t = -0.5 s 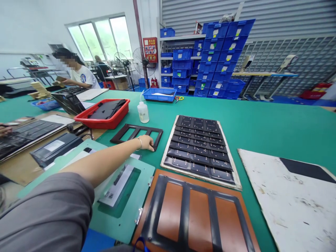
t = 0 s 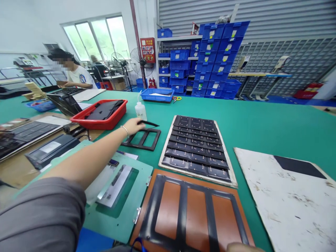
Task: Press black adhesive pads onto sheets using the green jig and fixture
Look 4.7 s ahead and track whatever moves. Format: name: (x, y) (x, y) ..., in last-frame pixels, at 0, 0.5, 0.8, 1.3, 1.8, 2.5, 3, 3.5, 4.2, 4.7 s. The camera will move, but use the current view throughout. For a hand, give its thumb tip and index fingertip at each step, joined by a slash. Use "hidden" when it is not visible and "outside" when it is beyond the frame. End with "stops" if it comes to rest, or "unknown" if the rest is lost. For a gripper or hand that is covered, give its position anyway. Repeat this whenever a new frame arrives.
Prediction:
black three-window frame sheet: (143, 123) (152, 107) (173, 210) (202, 228) (205, 200) (195, 225) (197, 224) (198, 222) stops
left hand: (145, 125)/(143, 125) (175, 146)/(182, 142) outside (153, 224)/(162, 225) (150, 193)/(156, 194) (145, 243)/(148, 244) outside/(165, 250) outside (173, 204)/(170, 179) (187, 205)/(179, 179)

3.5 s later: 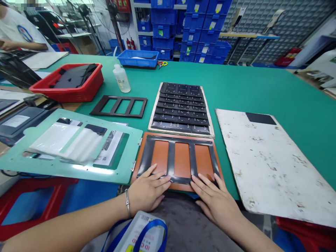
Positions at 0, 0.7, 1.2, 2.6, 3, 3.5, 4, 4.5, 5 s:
black three-window frame sheet: (181, 160) (182, 160) (181, 161) (164, 156) stops
green hinged jig plate: (76, 143) (76, 143) (76, 143) (67, 155) (66, 155) (60, 152) (57, 147) (54, 143) (52, 142)
left hand: (165, 196)/(173, 186) (162, 155)/(158, 138) (172, 153)/(166, 137) (105, 189)/(104, 204) (91, 183)/(94, 192) (80, 179)/(86, 181) (80, 180)/(87, 181) (81, 180)/(88, 182) (81, 181)/(87, 184)
right hand: (201, 199)/(189, 185) (214, 168)/(213, 151) (199, 151)/(201, 139) (115, 170)/(119, 176) (115, 170)/(118, 175) (93, 166)/(94, 170) (95, 167)/(96, 172) (99, 167)/(97, 172) (87, 159)/(86, 164)

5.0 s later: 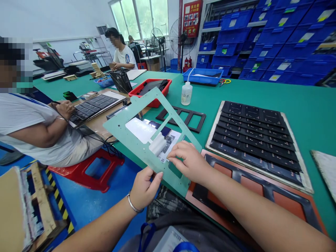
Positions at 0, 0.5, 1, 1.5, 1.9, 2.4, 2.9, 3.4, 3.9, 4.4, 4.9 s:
green hinged jig plate: (156, 137) (157, 135) (158, 133) (158, 133) (158, 133) (157, 133) (158, 133) (160, 133) (160, 133) (161, 132) (163, 129)
left hand: (161, 174)/(161, 178) (163, 175)/(164, 178) (164, 176)/(166, 178) (165, 176)/(166, 179) (165, 177)/(166, 180) (167, 178)/(165, 184) (166, 178)/(166, 185) (167, 179)/(168, 183) (168, 180)/(170, 184) (168, 180)/(170, 185) (167, 179)/(167, 184)
right hand: (170, 158)/(167, 162) (167, 162)/(166, 165) (166, 148)/(163, 153) (157, 148)/(155, 151) (158, 148)/(157, 152) (160, 139)/(156, 145) (157, 141)/(156, 149) (162, 123)/(158, 131) (140, 121)/(138, 126) (141, 123)/(142, 128) (184, 112)/(183, 116)

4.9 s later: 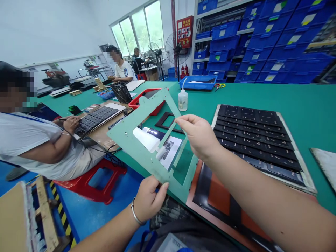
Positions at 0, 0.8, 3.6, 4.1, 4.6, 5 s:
green hinged jig plate: (159, 137) (155, 149) (271, 190) (245, 195) stops
left hand: (165, 184)/(166, 189) (157, 177)/(156, 186) (217, 198)/(227, 198) (253, 199)/(259, 186) (238, 217)/(245, 174) (225, 198)/(245, 178)
right hand: (176, 120)/(175, 124) (187, 155)/(185, 158) unknown

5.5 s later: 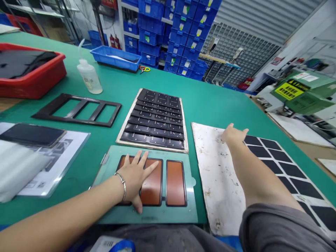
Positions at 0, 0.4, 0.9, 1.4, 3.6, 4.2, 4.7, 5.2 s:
black adhesive pad: (234, 138) (219, 143) (182, 195) (180, 189) (176, 187) stops
stained white board: (220, 175) (220, 175) (220, 175) (220, 175) (257, 175) (155, 117) (154, 118) (156, 119)
left hand: (137, 217)/(157, 162) (150, 219)/(162, 162) (151, 220)/(164, 167) (150, 219)/(164, 167) (147, 217)/(158, 163) (147, 221)/(156, 163) stops
right hand: (225, 132)/(231, 126) (229, 134)/(238, 123) (186, 166)/(184, 159) (182, 163)/(181, 160) (310, 233)/(291, 207) (152, 137)/(144, 129) (146, 144)/(143, 138) (143, 147)/(141, 142)

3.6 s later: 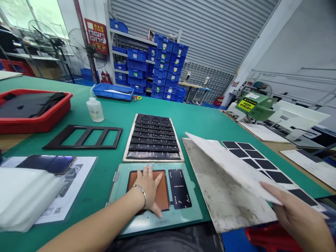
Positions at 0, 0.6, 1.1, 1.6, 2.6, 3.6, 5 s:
stained white board: (234, 167) (154, 136) stops
white board with rows of black pads: (265, 168) (265, 168) (265, 168) (265, 168) hidden (216, 164) (216, 164)
left hand: (160, 222)/(162, 173) (161, 223)/(160, 173) (161, 224)/(162, 173) (161, 222)/(161, 174) (161, 213)/(160, 172) (163, 218)/(161, 172) (164, 218)/(161, 173)
right hand: (273, 200)/(258, 184) (154, 152)/(146, 146) (150, 159)/(146, 155) (147, 162)/(145, 158) unknown

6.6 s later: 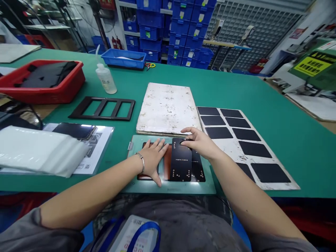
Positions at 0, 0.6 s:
black adhesive pad: (182, 160) (163, 160)
left hand: (164, 186)/(169, 144) (164, 183)/(161, 145)
right hand: (182, 143)/(181, 133) (172, 146)/(172, 141)

